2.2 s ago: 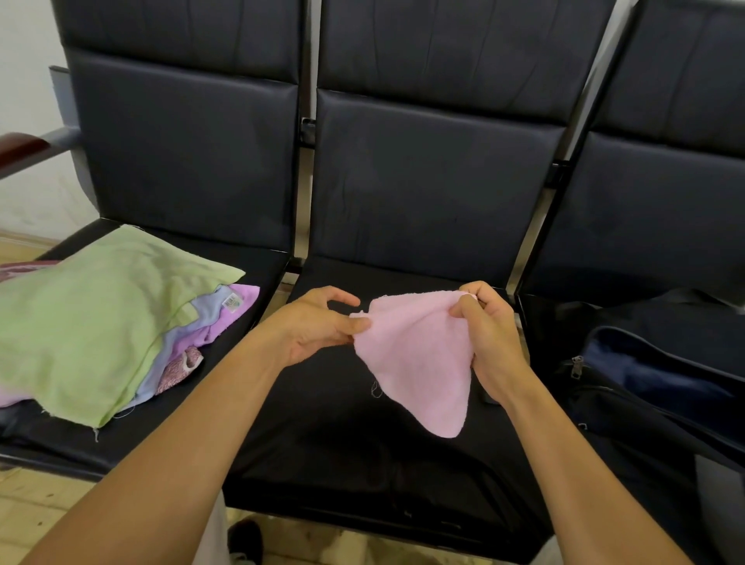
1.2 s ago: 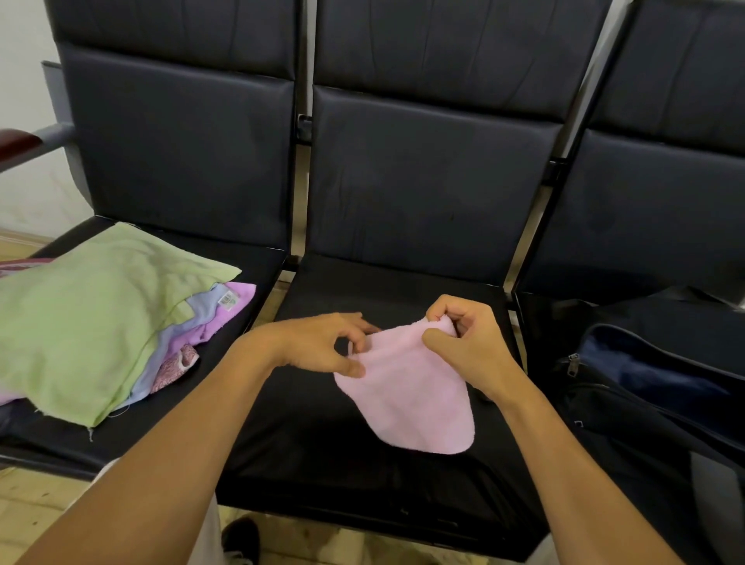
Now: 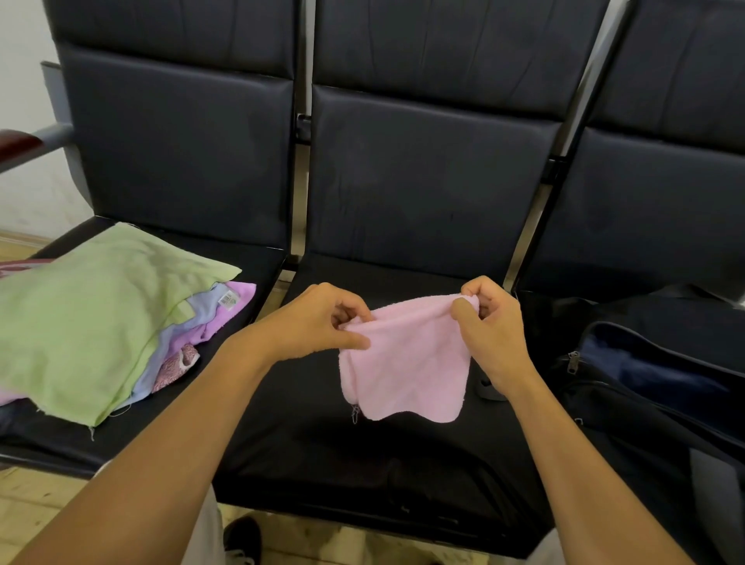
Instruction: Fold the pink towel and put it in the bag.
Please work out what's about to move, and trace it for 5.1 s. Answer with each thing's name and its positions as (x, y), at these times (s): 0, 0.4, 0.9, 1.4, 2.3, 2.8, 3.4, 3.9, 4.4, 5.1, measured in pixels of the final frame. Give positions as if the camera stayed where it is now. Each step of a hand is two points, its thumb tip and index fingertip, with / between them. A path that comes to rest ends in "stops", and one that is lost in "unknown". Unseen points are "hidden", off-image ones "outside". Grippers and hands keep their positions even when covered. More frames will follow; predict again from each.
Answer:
pink towel: (407, 358) (393, 363) (389, 375) (390, 343) (413, 364) (391, 358) (411, 311) (458, 328) (704, 357) (707, 415)
left hand: (368, 343)/(376, 328) (351, 335)/(365, 328) (352, 348)/(346, 357) (348, 316)/(373, 296) (415, 313)/(414, 311) (402, 301)/(407, 300) (358, 251)/(361, 256) (391, 271)/(396, 274) (596, 303)/(585, 292) (661, 411)/(655, 370)
right hand: (457, 301)/(455, 306) (439, 311)/(443, 308) (429, 315)/(432, 310) (433, 309)/(437, 298) (426, 303)/(433, 278) (412, 307)/(422, 289) (474, 277)/(454, 276) (489, 311)/(483, 333) (715, 325)/(705, 342) (728, 412)/(730, 412)

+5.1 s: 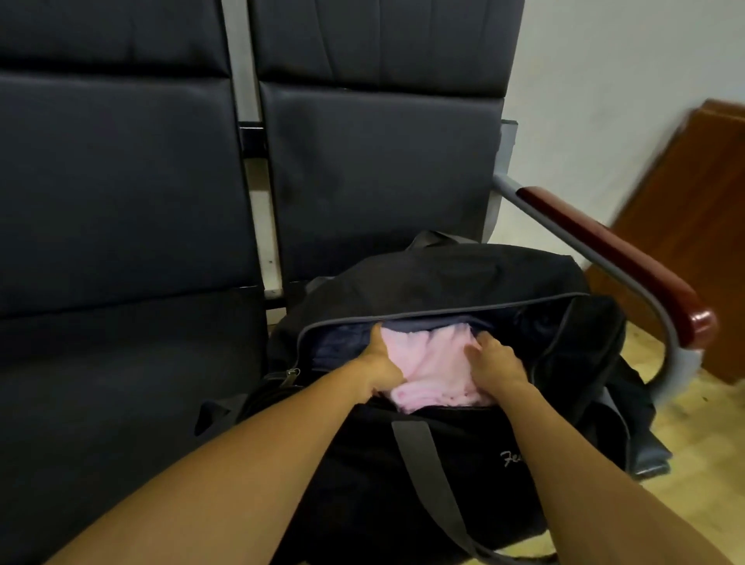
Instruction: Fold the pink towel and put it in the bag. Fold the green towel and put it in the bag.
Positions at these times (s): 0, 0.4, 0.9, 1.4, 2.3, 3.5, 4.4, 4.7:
pink towel: (433, 366) (431, 357) (438, 362) (426, 360) (150, 478) stops
left hand: (409, 374)/(400, 330) (423, 379)/(397, 340) (436, 410)/(399, 352) (412, 372)/(391, 357) outside outside outside outside
right hand: (472, 346)/(479, 344) (446, 353)/(476, 326) (479, 384)/(487, 343) (478, 364)/(478, 353) outside outside outside outside

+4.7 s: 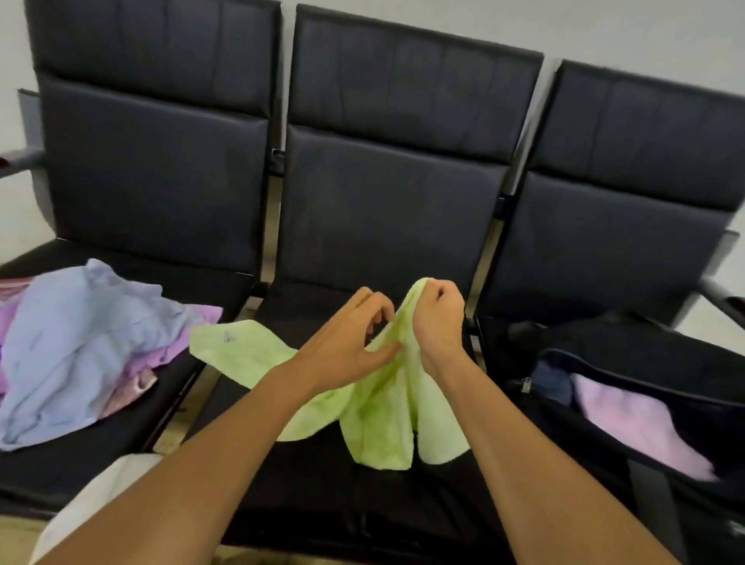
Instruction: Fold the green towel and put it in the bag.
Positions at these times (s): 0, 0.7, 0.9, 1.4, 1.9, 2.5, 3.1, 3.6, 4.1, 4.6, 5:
green towel: (378, 390) (359, 408) (353, 397) (339, 388) (333, 396) (333, 396) (329, 375) (329, 378) (328, 389) (327, 392) (341, 365)
left hand: (403, 345)/(396, 321) (382, 367)/(394, 359) (363, 332)/(369, 326) (341, 324)/(351, 312) (353, 340)/(370, 342) (348, 345)/(348, 352) (284, 292)/(297, 291) (265, 314)/(285, 328) (272, 351)/(279, 366) (315, 377)/(289, 364) (288, 272)/(297, 269)
right hand: (435, 284)/(420, 287) (387, 307)/(379, 307) (364, 315)/(355, 318) (379, 352)/(384, 369) (346, 373)/(347, 352) (397, 354)/(380, 356) (390, 387)/(396, 398) (426, 348)/(407, 351) (396, 369)/(406, 381) (362, 379)/(391, 370) (462, 305)/(454, 311)

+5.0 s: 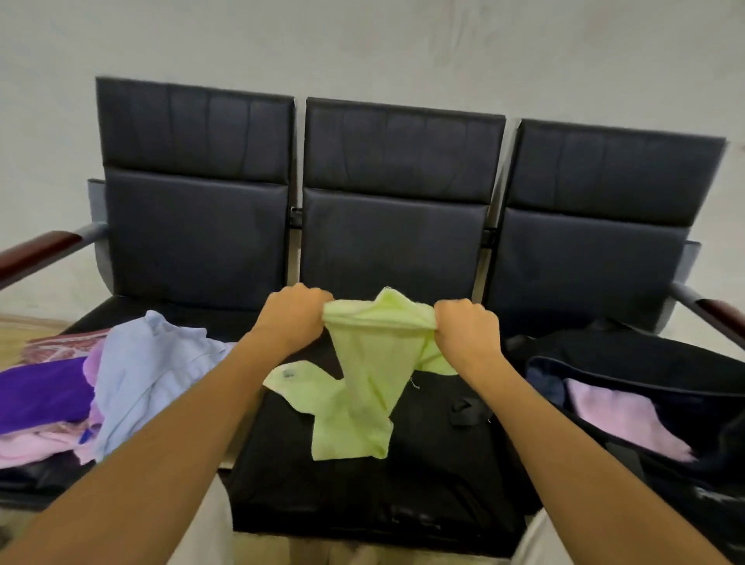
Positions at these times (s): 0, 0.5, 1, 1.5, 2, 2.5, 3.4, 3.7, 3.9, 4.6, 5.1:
green towel: (367, 373) (378, 317) (372, 393) (384, 313) (383, 247) (358, 399) (359, 422) stops
left hand: (321, 310)/(326, 306) (296, 209)/(283, 221) (304, 325)/(286, 314) (298, 202)/(297, 206) (289, 207)/(288, 209) (292, 405)/(275, 393) (324, 415)/(301, 415) (304, 381)/(302, 382) (310, 356)/(310, 359) (326, 359)/(319, 358) (307, 336)/(305, 336)
right hand: (453, 324)/(447, 329) (519, 236)/(506, 239) (438, 312)/(463, 324) (464, 205)/(461, 212) (472, 206)/(472, 212) (413, 404)/(424, 399) (411, 435)/(430, 430) (431, 397)/(443, 417) (419, 377)/(426, 398) (376, 445)/(376, 439) (437, 353)/(434, 356)

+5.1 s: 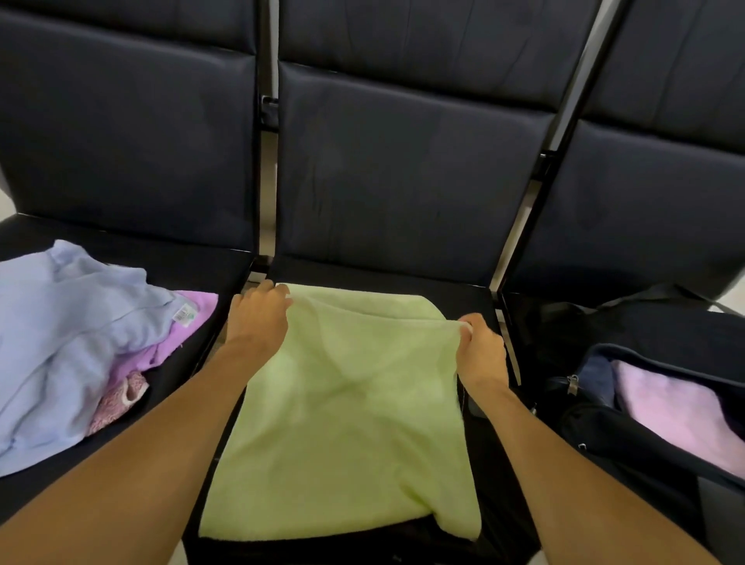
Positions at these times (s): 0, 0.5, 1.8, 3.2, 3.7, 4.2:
green towel: (353, 414) (364, 390) (363, 418) (367, 407) (388, 313) (387, 373)
left hand: (285, 295)/(282, 292) (295, 292)/(297, 283) (261, 318)/(258, 320) (248, 290)/(248, 295) (223, 230)/(236, 218) (199, 206)/(209, 193)
right hand: (464, 328)/(459, 331) (449, 301)/(450, 306) (485, 360)/(495, 364) (509, 329)/(503, 328) (566, 292)/(553, 267) (585, 274)/(572, 269)

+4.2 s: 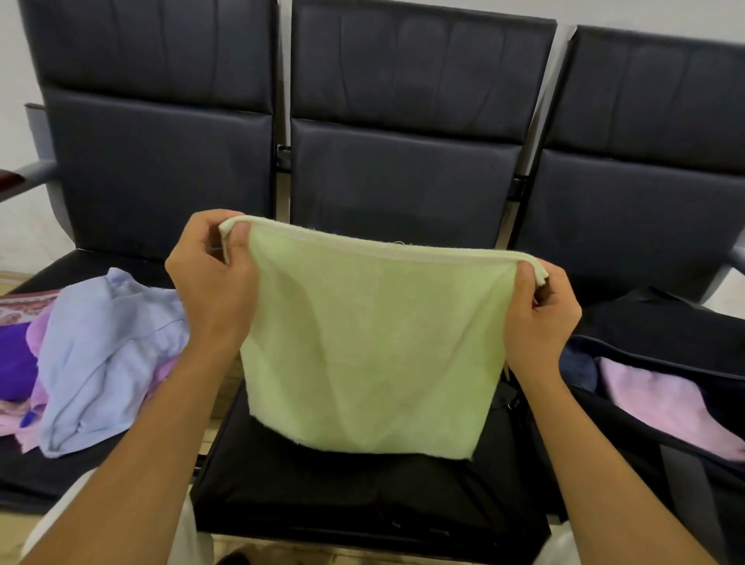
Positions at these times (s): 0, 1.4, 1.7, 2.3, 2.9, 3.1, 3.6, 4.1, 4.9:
green towel: (372, 344) (373, 391) (373, 392) (387, 383) (393, 376) (395, 369) (397, 366) (396, 366) (374, 312)
left hand: (235, 223)/(243, 213) (376, 305)/(383, 291) (369, 317)/(389, 297) (377, 338)/(377, 304) (367, 338)/(369, 326) (362, 319)/(357, 304) (354, 324)/(355, 308) (343, 332)/(335, 332) (330, 244)/(327, 232)
right hand: (527, 266)/(517, 262) (384, 306)/(377, 323) (377, 315)/(366, 310) (408, 307)/(387, 307) (431, 302)/(413, 303) (439, 299)/(423, 296) (438, 297)/(426, 294) (430, 297)/(425, 314) (449, 264)/(438, 261)

